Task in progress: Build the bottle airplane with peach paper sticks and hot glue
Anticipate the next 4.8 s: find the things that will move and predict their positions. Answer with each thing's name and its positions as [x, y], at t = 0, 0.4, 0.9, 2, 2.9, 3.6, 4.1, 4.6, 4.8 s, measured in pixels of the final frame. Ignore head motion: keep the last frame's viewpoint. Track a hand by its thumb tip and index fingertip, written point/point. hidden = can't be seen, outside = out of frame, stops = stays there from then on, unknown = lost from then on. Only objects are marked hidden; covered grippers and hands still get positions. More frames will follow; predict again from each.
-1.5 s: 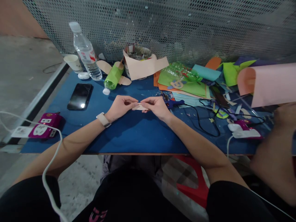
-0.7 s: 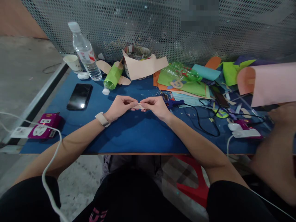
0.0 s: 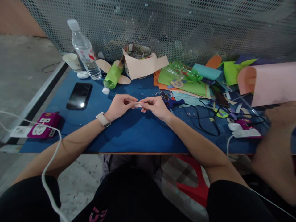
small peach paper piece: [139, 105] [139, 105] [139, 104] [139, 104] [139, 105] [139, 117] [140, 114] [141, 110] [140, 109]
left hand: [140, 103]/[138, 102] [140, 103]/[138, 102] [141, 104]/[139, 102] [140, 105]/[139, 106] [139, 106]/[138, 106] [142, 117]/[142, 114] [142, 117]/[145, 108] [143, 112]/[144, 107] [143, 111]/[142, 107]
right hand: [138, 104]/[138, 104] [138, 105]/[138, 104] [138, 105]/[138, 104] [138, 106]/[139, 105] [137, 107]/[138, 106] [140, 114]/[138, 116] [146, 109]/[142, 100] [179, 105]/[171, 98] [176, 105]/[171, 100]

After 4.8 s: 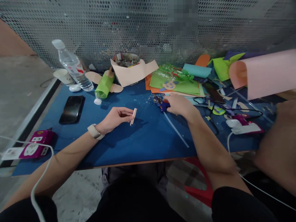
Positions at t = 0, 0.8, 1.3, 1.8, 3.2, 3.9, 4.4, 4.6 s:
small peach paper piece: [133, 117] [131, 111] [125, 105] [124, 105] [127, 107] stops
blue hot glue gun: [162, 104] [153, 99] [150, 97] [146, 101] [157, 98] [160, 93] [162, 87] [157, 93]
left hand: [136, 118]/[135, 114] [134, 112]/[132, 109] [128, 106]/[126, 104] [127, 105]/[125, 104] [130, 108]/[128, 107] stops
right hand: [170, 108]/[165, 103] [156, 105]/[154, 100] [151, 104]/[150, 105] [150, 106]/[148, 109] [157, 102]/[163, 103] [158, 95]/[163, 102] [161, 90]/[161, 97] [156, 97]/[156, 99]

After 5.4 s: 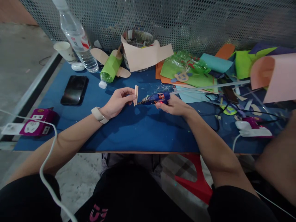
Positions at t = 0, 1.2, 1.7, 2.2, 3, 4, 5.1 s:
small peach paper piece: [136, 96] [137, 96] [137, 97] [138, 97] [138, 99] [139, 99] [143, 96]
blue hot glue gun: [156, 98] [156, 98] [157, 97] [158, 96] [161, 91] [165, 88] [172, 93]
left hand: [140, 97]/[137, 95] [140, 98]/[137, 97] [141, 99]/[137, 97] [141, 99]/[138, 98] [142, 101]/[138, 99] [142, 101]/[139, 100] [148, 97]/[142, 97]
right hand: [153, 104]/[158, 107] [152, 104]/[160, 106] [153, 103]/[160, 104] [154, 102]/[162, 103] [157, 98]/[166, 101] [163, 96]/[164, 90] [137, 114]/[148, 101]

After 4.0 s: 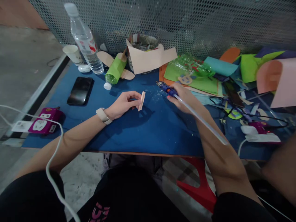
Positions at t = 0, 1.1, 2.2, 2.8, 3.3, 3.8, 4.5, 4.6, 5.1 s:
blue hot glue gun: [168, 91] [175, 96] stops
left hand: [145, 103]/[142, 102] [151, 100]/[146, 99] [150, 104]/[145, 96] [150, 104]/[147, 91] [146, 104]/[147, 89] [144, 101]/[141, 85] [147, 104]/[145, 86] [147, 105]/[146, 87] [145, 106]/[150, 90]
right hand: [166, 98]/[167, 93] [140, 116]/[152, 103] [149, 105]/[152, 104] [150, 104]/[153, 105] [150, 105]/[154, 105] [153, 103]/[156, 104] [152, 105]/[153, 102] stops

